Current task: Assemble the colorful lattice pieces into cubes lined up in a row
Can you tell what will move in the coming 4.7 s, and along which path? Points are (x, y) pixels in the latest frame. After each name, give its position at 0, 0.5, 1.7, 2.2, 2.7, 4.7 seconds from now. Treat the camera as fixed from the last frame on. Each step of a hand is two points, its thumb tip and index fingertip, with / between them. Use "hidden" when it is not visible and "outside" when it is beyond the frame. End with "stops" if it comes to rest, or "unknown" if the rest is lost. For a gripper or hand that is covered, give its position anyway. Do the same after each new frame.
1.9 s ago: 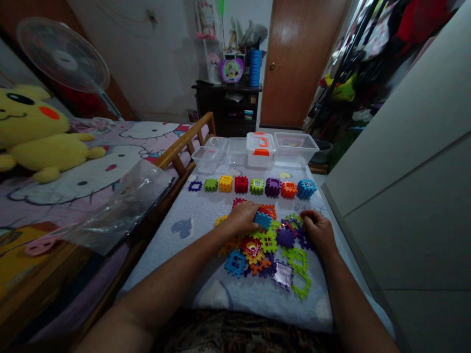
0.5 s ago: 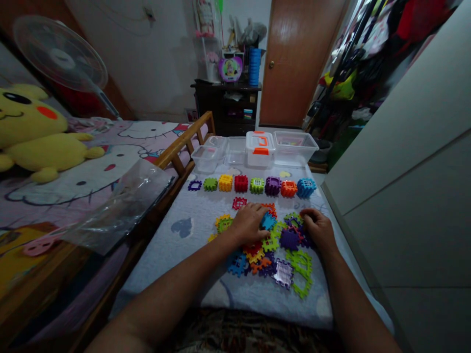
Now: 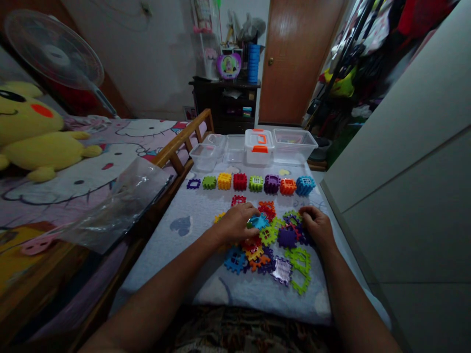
solid blue lattice piece: (259, 222) hidden (244, 214) stops
left hand: (256, 229)/(259, 217) (257, 228)/(258, 218) (220, 200)/(222, 195) (237, 207)/(239, 204) (233, 199)/(242, 195) unknown

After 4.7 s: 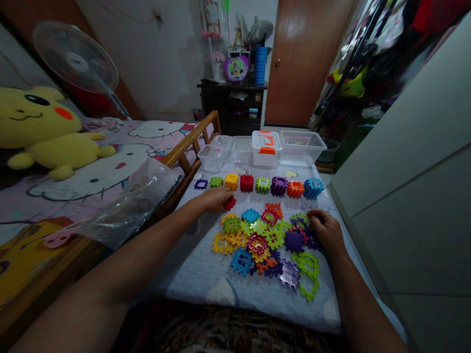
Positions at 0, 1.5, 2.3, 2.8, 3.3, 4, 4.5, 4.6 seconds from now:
right hand: (311, 218)/(307, 217) (311, 218)/(307, 216) (312, 218)/(307, 216) (311, 218)/(308, 215) (310, 218)/(306, 215) (287, 231)/(283, 225) (246, 239)/(246, 220) (245, 237)/(243, 219)

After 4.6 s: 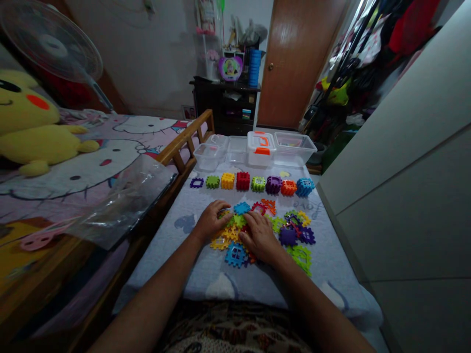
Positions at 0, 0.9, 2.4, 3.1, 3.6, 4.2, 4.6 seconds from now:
lime green lattice piece: hidden (266, 220) (268, 220) (269, 211) stops
right hand: (242, 233)/(240, 216) (275, 225)/(264, 217) (275, 235)/(261, 221) (273, 218)/(270, 206) stops

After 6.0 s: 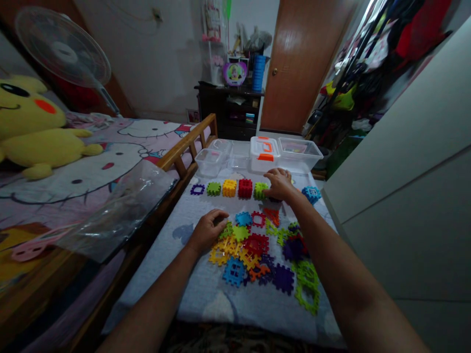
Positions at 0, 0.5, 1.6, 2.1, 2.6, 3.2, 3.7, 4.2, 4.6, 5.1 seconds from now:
solid green lattice piece: hidden hidden (286, 226) (276, 221) (267, 222) stops
left hand: (227, 223)/(228, 219) (228, 223)/(229, 219) (227, 222)/(228, 218) (226, 222)/(228, 218) (227, 222)/(228, 219) (234, 232)/(234, 220) (242, 278)/(247, 243) (246, 274)/(251, 250) (246, 264)/(253, 255) (240, 258)/(244, 250)
right hand: (265, 191)/(263, 178) (309, 232)/(306, 222) (289, 230)/(286, 220) (279, 216)/(276, 210) (268, 213)/(264, 207) (302, 251)/(300, 232) (295, 286)/(295, 248) (283, 278)/(283, 252) (278, 271)/(273, 267) (279, 269)/(274, 271)

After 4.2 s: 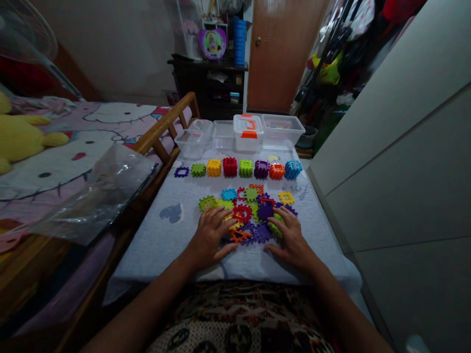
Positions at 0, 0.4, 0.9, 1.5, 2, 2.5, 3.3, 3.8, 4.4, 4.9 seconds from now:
solid purple lattice piece: (266, 211) (266, 211) (266, 211) (260, 207) (261, 209) (265, 208) (266, 208) (248, 211) (242, 214) (237, 213)
left hand: (233, 241)/(237, 221) (233, 233)/(239, 225) (227, 228)/(230, 221) (219, 219)/(221, 216) (217, 218)/(219, 215) (217, 219)/(219, 216) (217, 220)/(220, 216) (243, 224)/(248, 200) (238, 224)/(244, 205) (237, 225)/(240, 208)
right hand: (267, 241)/(267, 220) (263, 236)/(259, 233) (263, 234)/(259, 236) (273, 199)/(269, 197) (266, 203)/(262, 200) (270, 208)/(268, 203) (267, 216)/(267, 201) (254, 219)/(250, 204) (248, 224)/(244, 206) (246, 222)/(240, 204)

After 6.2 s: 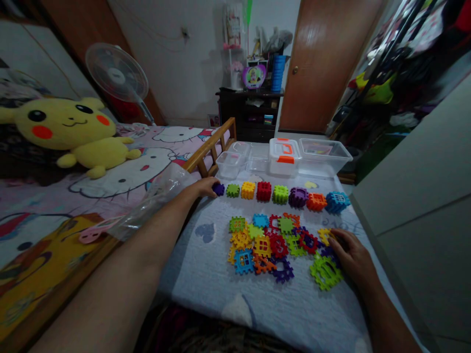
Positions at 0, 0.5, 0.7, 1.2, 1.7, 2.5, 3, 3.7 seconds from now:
green window lattice piece: (237, 225) (237, 225) (237, 225) (237, 225) (239, 225) (229, 212) stops
left hand: (215, 196)/(221, 187) (213, 196)/(219, 189) (213, 195)/(220, 188) (217, 196)/(224, 180) (229, 232)/(239, 227) (225, 210)/(229, 205) (256, 219)/(261, 213) (283, 231)/(288, 220)

